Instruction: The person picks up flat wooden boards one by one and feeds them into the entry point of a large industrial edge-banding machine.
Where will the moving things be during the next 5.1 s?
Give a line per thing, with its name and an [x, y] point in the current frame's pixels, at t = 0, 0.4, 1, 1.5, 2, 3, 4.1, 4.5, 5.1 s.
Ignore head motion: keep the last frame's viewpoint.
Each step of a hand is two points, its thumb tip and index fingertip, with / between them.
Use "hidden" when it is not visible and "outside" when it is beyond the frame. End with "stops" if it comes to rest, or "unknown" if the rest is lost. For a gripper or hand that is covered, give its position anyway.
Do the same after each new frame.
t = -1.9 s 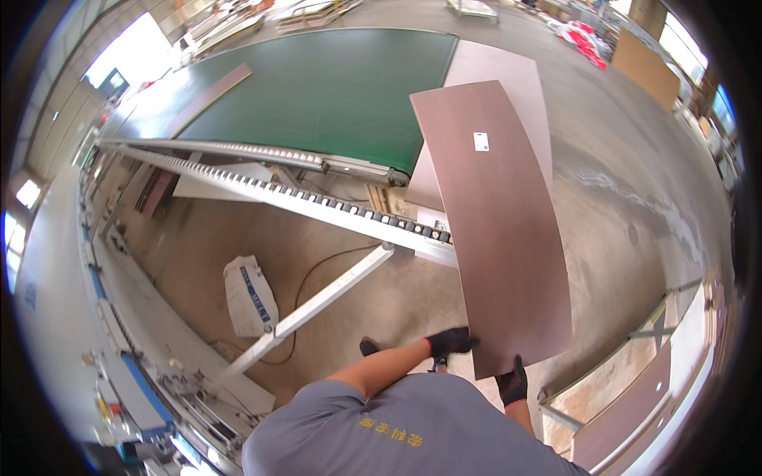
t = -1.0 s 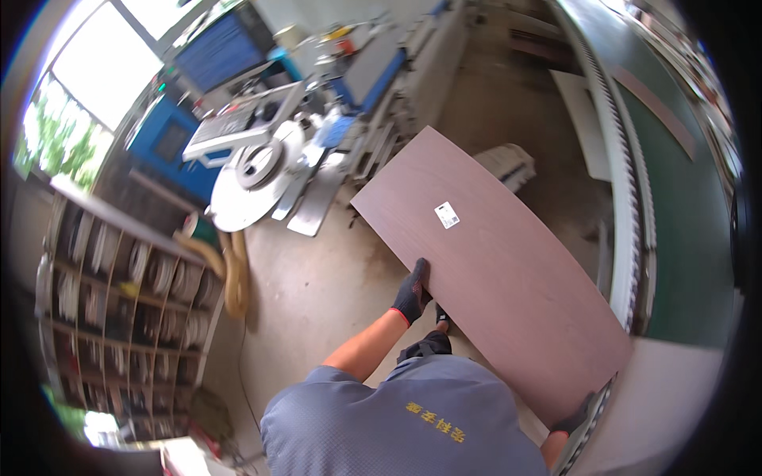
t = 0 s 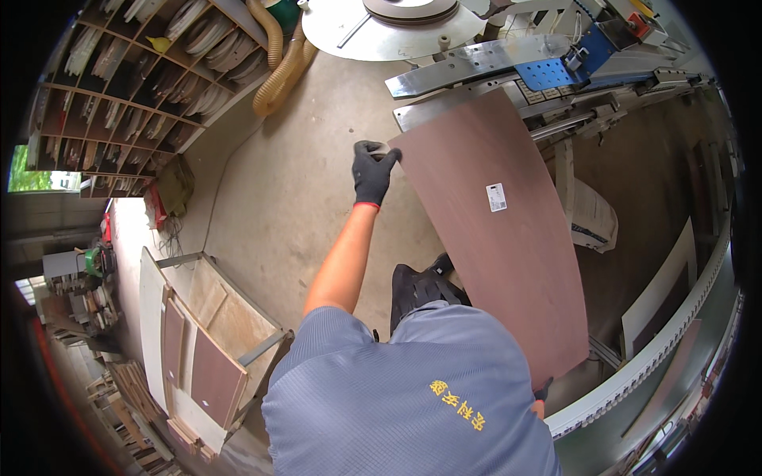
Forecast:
brown wooden board with white label: [506, 232] [549, 218] [592, 191] [613, 213] [732, 265] stops
plain brown wooden board: [669, 375] [669, 375] [669, 375] [669, 375] [669, 375] [669, 375] outside outside outside
left hand: [397, 153]/[378, 144] [488, 175]/[481, 155] [534, 149]/[529, 133] [579, 137]/[572, 124] [466, 225]/[468, 223] [481, 304]/[482, 300] [485, 314]/[479, 303] [503, 342]/[503, 340] [456, 447]/[449, 443]

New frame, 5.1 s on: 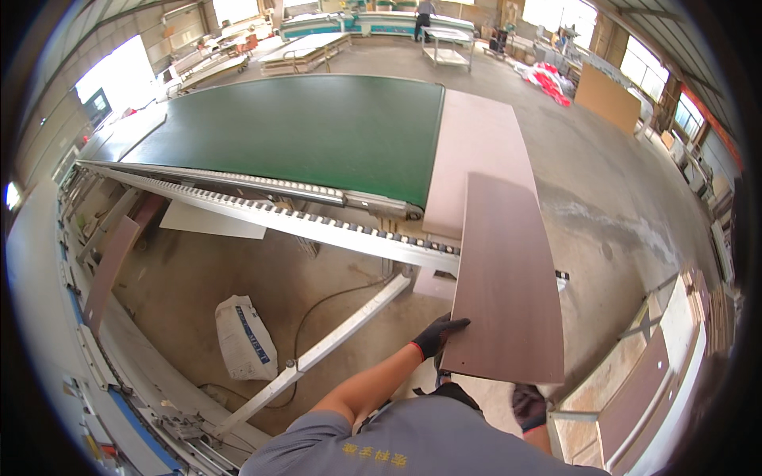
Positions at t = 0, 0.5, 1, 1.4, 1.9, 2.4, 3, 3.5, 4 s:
plain brown wooden board: [506, 280] [504, 274] [414, 356] [330, 470] outside [231, 454] [189, 414] [151, 365] [151, 365]
left hand: [467, 322]/[473, 318] [410, 281]/[422, 279] [337, 414]/[342, 404] outside outside outside [226, 458]/[231, 455] [396, 443]/[388, 442] [330, 445]/[335, 443]
right hand: [533, 383]/[533, 382] [572, 365]/[563, 361] [531, 265]/[525, 259] [401, 273]/[390, 280] [337, 280]/[334, 298] [306, 265]/[304, 287] [253, 275]/[258, 278] [408, 343]/[406, 340] [416, 338]/[423, 336]

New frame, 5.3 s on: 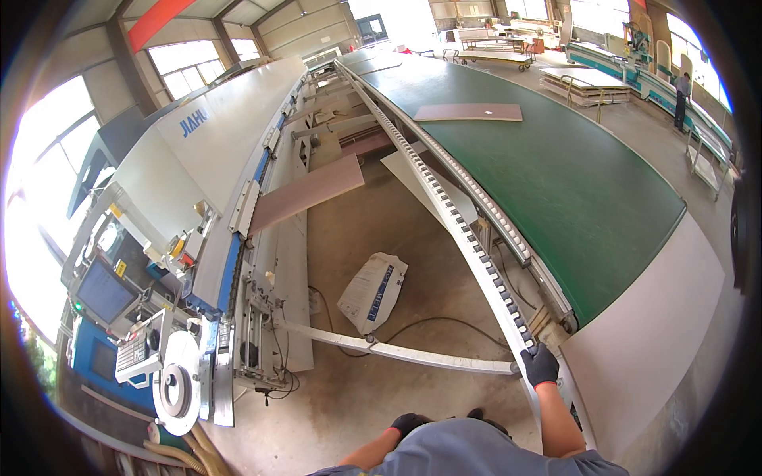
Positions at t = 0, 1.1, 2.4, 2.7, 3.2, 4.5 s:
left hand: [427, 426]/[431, 423] [380, 434]/[381, 430] [378, 427]/[377, 426] [381, 427]/[381, 426] [380, 430]/[379, 429] [416, 439]/[417, 438]
right hand: [525, 353]/[537, 353] [527, 348]/[541, 351] [527, 349]/[541, 352] [525, 348]/[541, 350] [525, 349]/[541, 351] [584, 315]/[573, 317]

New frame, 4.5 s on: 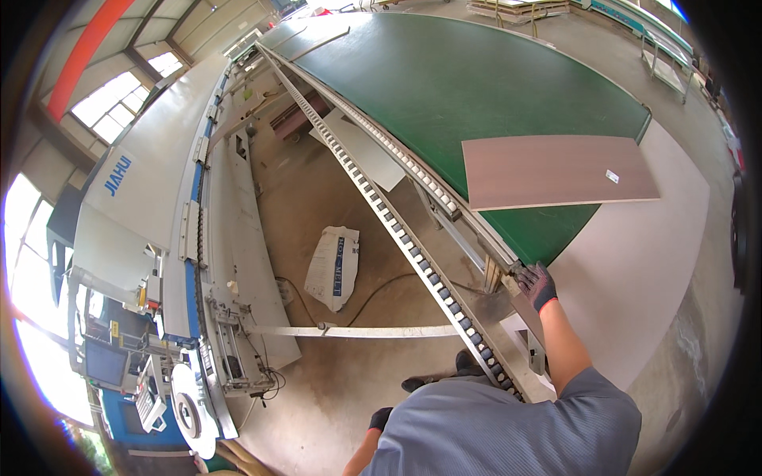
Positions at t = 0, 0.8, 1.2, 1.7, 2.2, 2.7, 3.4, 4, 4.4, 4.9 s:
brown wooden board with label near end: [560, 170] [591, 215] [601, 244] [527, 327] [412, 364] [272, 407] [254, 456] [234, 431] [233, 414] [216, 410]
left hand: [394, 412]/[397, 410] [405, 405]/[404, 406] [413, 379]/[410, 373] [467, 353]/[476, 347] [340, 400]/[354, 391] [271, 470]/[281, 472] outside outside [300, 474]/outside [276, 442]/[255, 451]
right hand: [538, 261]/[527, 265] [565, 258]/[553, 259] [579, 281]/[573, 276] [502, 370]/[490, 363] [471, 388]/[453, 382] [342, 367]/[336, 366] [274, 419]/[278, 417] [256, 400]/[263, 399] [245, 371]/[250, 368] [333, 368]/[336, 366]

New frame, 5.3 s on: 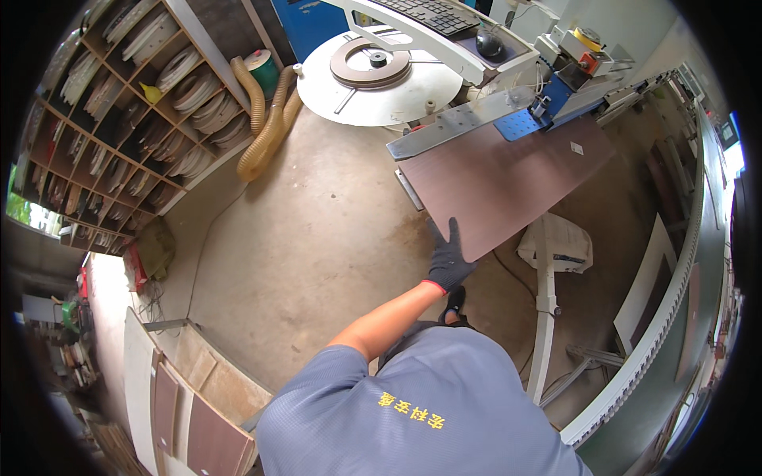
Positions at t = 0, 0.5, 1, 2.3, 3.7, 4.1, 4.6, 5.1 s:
brown wooden board with label near end: [506, 178] [547, 167] [657, 110] stops
brown wooden board with central label: [713, 271] [713, 271] [713, 271] [713, 271] [713, 271] [713, 271] [713, 271] outside
left hand: [475, 258]/[448, 217] [513, 226]/[496, 191] [508, 218]/[506, 183] [443, 367]/[446, 362] [455, 385]/[450, 380] [456, 385]/[450, 381] [462, 392]/[455, 384] [476, 389]/[474, 380]
right hand: [507, 396]/[507, 397] [486, 401]/[487, 403] [458, 430]/[457, 432] [538, 464]/[531, 463] [540, 463]/[532, 462] [539, 463]/[534, 460] [533, 470]/[534, 460] [518, 461]/[526, 464]

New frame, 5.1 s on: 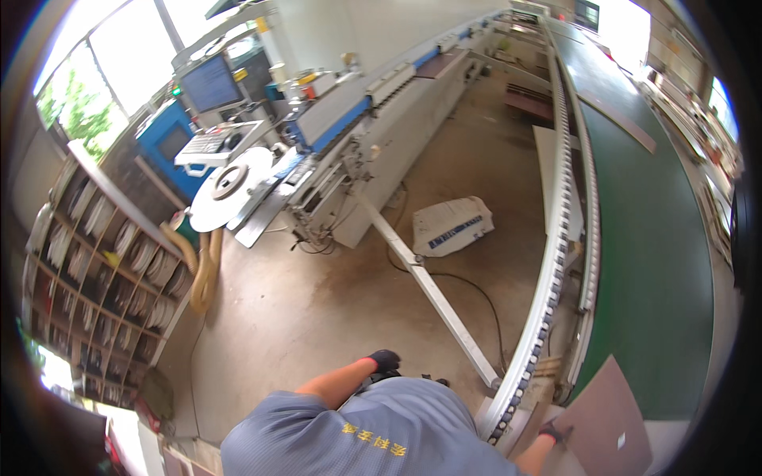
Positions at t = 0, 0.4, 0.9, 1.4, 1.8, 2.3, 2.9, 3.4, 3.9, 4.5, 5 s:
brown wooden board with central label: [607, 426] [505, 413] [257, 294] [238, 245] [240, 230] [203, 248] [206, 222] [224, 209] [224, 203] [259, 198] [310, 166]
left hand: [403, 370]/[403, 366] [520, 376]/[520, 377] [471, 383]/[480, 381] [334, 279]/[340, 283] [220, 309]/[225, 310] [215, 399]/[226, 401] [224, 345]/[228, 349] [262, 328]/[232, 310] [280, 290]/[258, 274] [305, 247]/[284, 235] [328, 225]/[311, 210]

